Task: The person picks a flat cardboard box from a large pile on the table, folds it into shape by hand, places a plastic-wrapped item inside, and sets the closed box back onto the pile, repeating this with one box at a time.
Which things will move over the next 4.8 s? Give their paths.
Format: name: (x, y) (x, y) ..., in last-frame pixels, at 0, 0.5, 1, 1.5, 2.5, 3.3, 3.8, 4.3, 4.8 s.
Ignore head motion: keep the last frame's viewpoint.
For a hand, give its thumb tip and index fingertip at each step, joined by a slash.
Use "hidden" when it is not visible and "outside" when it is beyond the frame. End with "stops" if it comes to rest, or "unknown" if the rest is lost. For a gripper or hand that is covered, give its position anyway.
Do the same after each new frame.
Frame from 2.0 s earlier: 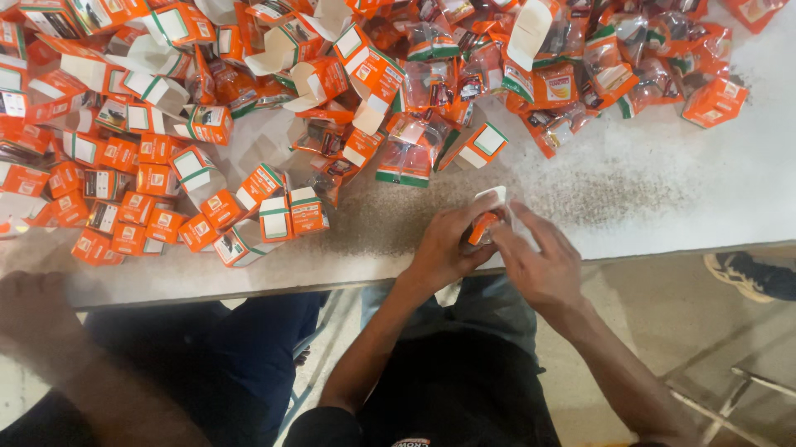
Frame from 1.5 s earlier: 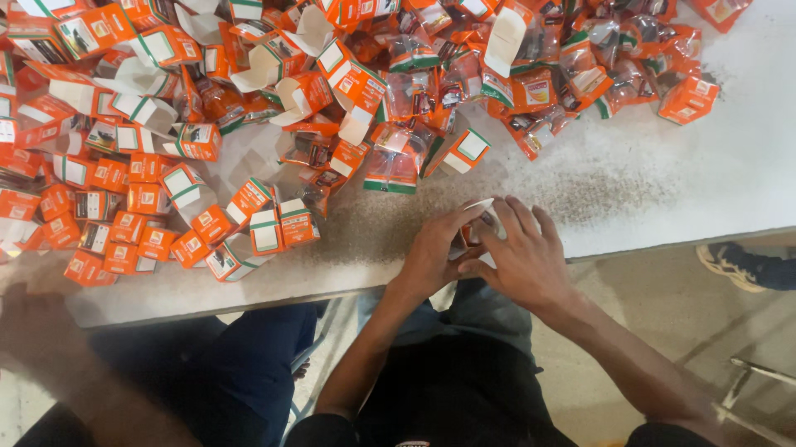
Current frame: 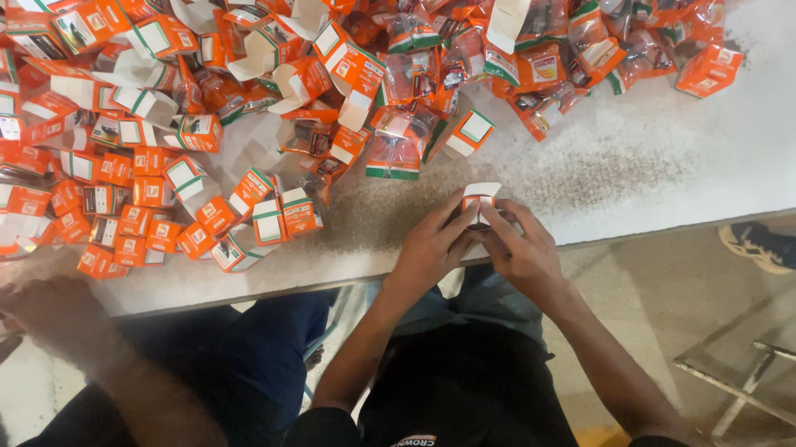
small orange cardboard box: (479, 209) (473, 216) (472, 212) (469, 212) (623, 97) stops
small orange cardboard box: (470, 133) (470, 133) (470, 133) (470, 133) (442, 201) (457, 216) (460, 219) (462, 220) (470, 220)
orange and clear plastic packet: (547, 109) (547, 109) (547, 109) (547, 109) (527, 109) (467, 215) stops
left hand: (475, 237)/(477, 205) (469, 233)/(464, 221) (474, 236)/(475, 218) (470, 235)/(467, 224) (432, 202)/(441, 189) (473, 244)/(444, 176) (473, 239)/(455, 180) (477, 240)/(464, 184) (478, 245)/(454, 201)
right hand: (488, 239)/(486, 209) (487, 232)/(499, 231) (483, 228)/(480, 212) (485, 224)/(482, 214) (520, 132)/(533, 97) (483, 230)/(480, 209) (472, 257)/(470, 213) (478, 226)/(475, 214) (461, 256)/(464, 213)

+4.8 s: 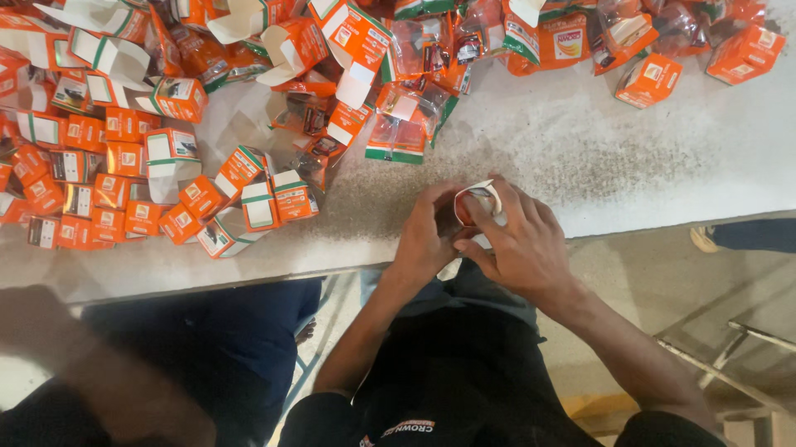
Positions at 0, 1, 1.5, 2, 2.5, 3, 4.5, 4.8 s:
small orange cardboard box: (474, 209) (469, 204) (469, 213) (468, 211) (480, 210) (594, 81) stops
small orange cardboard box: (356, 35) (356, 35) (356, 35) (356, 35) (356, 35) (347, 31) (442, 254) (433, 231)
orange and clear plastic packet: hidden (413, 103) (413, 103) (413, 103) (413, 103) (411, 99) (474, 280) (500, 271)
left hand: (480, 233)/(457, 186) (460, 224)/(470, 204) (457, 239)/(463, 223) (460, 234)/(456, 225) (438, 214)/(447, 199) (365, 65)/(381, 28) (437, 267)/(443, 229) (434, 253)/(453, 218)
right hand: (461, 245)/(468, 201) (477, 225)/(479, 212) (480, 233)/(477, 212) (481, 228)/(475, 216) (485, 226)/(486, 213) (418, 127)/(399, 82) (465, 278)/(454, 240) (503, 267)/(503, 237)

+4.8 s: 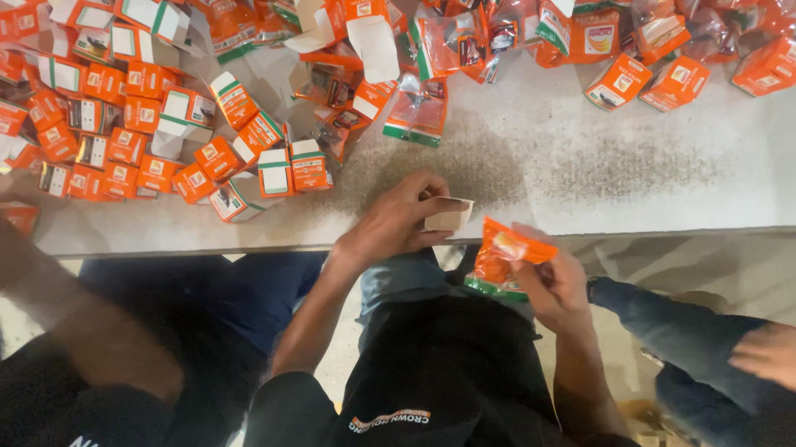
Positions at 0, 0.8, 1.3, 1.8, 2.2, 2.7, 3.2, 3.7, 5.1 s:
small orange cardboard box: (445, 215) (462, 208) (460, 210) (466, 211) (458, 208) (456, 204) (457, 203) (456, 198) (453, 212)
orange and clear plastic packet: (507, 261) (458, 213) (458, 214) (462, 211) (455, 210) (453, 207) (455, 206) (455, 200) hidden
left hand: (442, 239)/(465, 205) (468, 238)/(464, 173) (467, 237)/(467, 182) (465, 241)/(462, 186) (468, 233)/(454, 182) (464, 229)/(451, 190) (457, 225)/(437, 187) (444, 219)/(446, 180) (437, 228)/(446, 215)
right hand: (510, 258)/(512, 229) (484, 249)/(470, 213) (467, 227)/(471, 215) (460, 242)/(469, 211) (445, 249)/(462, 200) (448, 247)/(470, 190) (451, 241)/(457, 192) (453, 236)/(474, 189) (461, 235)/(462, 205)

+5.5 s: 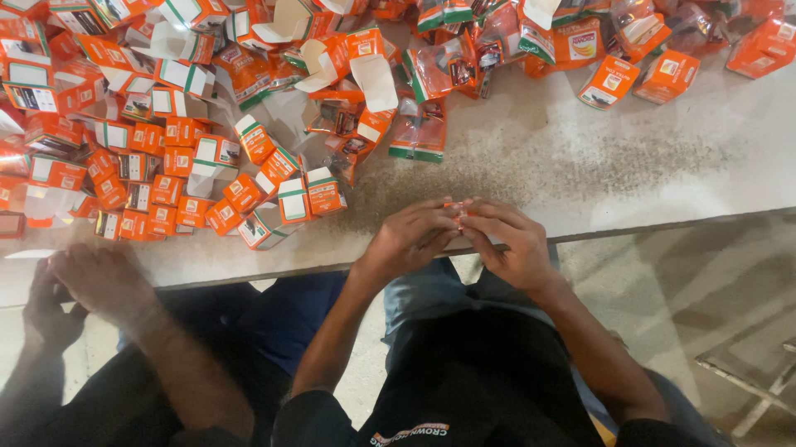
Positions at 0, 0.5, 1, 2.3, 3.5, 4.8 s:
small orange cardboard box: (458, 217) (502, 196) (621, 120) stops
small orange cardboard box: (364, 45) (364, 45) (393, 100) (471, 197) (473, 189) (470, 180)
orange and clear plastic packet: (419, 132) (419, 132) (422, 143) (482, 194) (473, 187) hidden
left hand: (454, 237)/(455, 222) (424, 198)/(434, 169) (403, 133)/(385, 134) (490, 222)/(464, 156) (484, 217)/(467, 154) (466, 207)/(472, 176)
right hand: (466, 231)/(462, 217) (499, 215)/(501, 196) (424, 169)/(413, 136) (512, 211)/(503, 184) (487, 191)/(483, 178) (478, 212)/(476, 175)

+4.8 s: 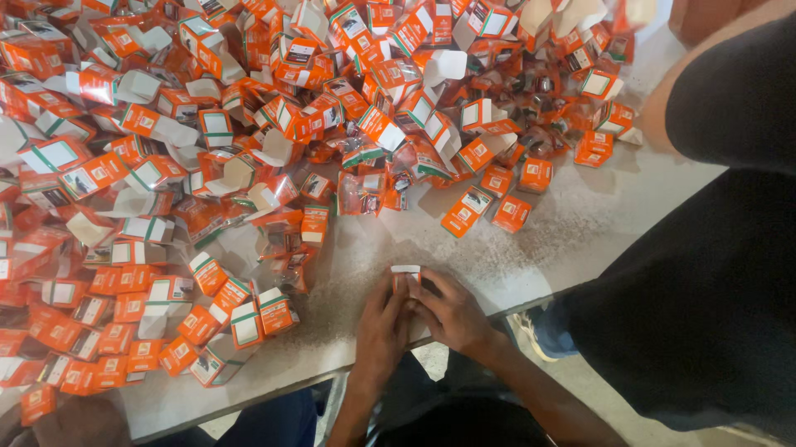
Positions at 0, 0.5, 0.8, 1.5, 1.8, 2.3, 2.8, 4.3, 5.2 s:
small orange cardboard box: (405, 282) (413, 293) (408, 303) (407, 302) (406, 300) (533, 229) stops
small orange cardboard box: (466, 211) (466, 211) (466, 211) (466, 211) (466, 211) (468, 227) (407, 284) (438, 283) (437, 286)
orange and clear plastic packet: hidden hidden hidden hidden hidden hidden (442, 175) (451, 292) (442, 292)
left hand: (408, 308)/(405, 279) (414, 309)/(408, 300) (406, 320)/(397, 308) (409, 326)/(405, 315) (404, 330)/(408, 312) (444, 237)/(456, 217) (414, 287)/(412, 268) (449, 315)/(444, 260) (450, 312)/(442, 264)
right hand: (419, 310)/(409, 277) (424, 308)/(423, 294) (424, 315)/(416, 290) (419, 315)/(410, 300) (421, 325)/(416, 315) (499, 256)/(508, 229) (452, 195)/(450, 178) (456, 313)/(452, 283) (450, 292)/(447, 280)

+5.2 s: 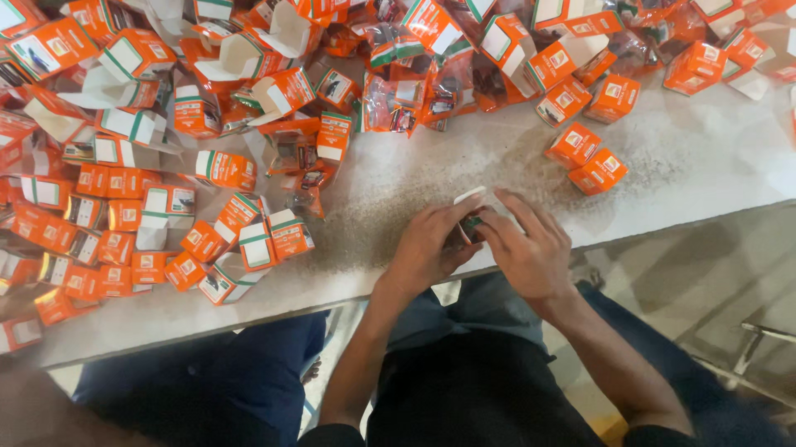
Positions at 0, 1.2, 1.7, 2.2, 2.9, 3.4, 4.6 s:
small orange cardboard box: (471, 221) (474, 226) (465, 230) (463, 220) (621, 195) (669, 166) (669, 166)
small orange cardboard box: (434, 25) (434, 25) (434, 25) (434, 25) (434, 25) (434, 25) (451, 224)
orange and clear plastic packet: hidden hidden hidden hidden (486, 82) (472, 91) (472, 237)
left hand: (478, 248)/(480, 196) (460, 250)/(467, 233) (453, 254)/(459, 244) (464, 249)/(458, 239) (444, 239)/(453, 212) (430, 140)/(429, 105) (461, 249)/(448, 203)
right hand: (482, 227)/(480, 214) (472, 251)/(476, 228) (476, 256)/(480, 244) (472, 244)/(472, 232) (594, 217)/(608, 196) (457, 138)/(443, 102) (464, 245)/(473, 221)

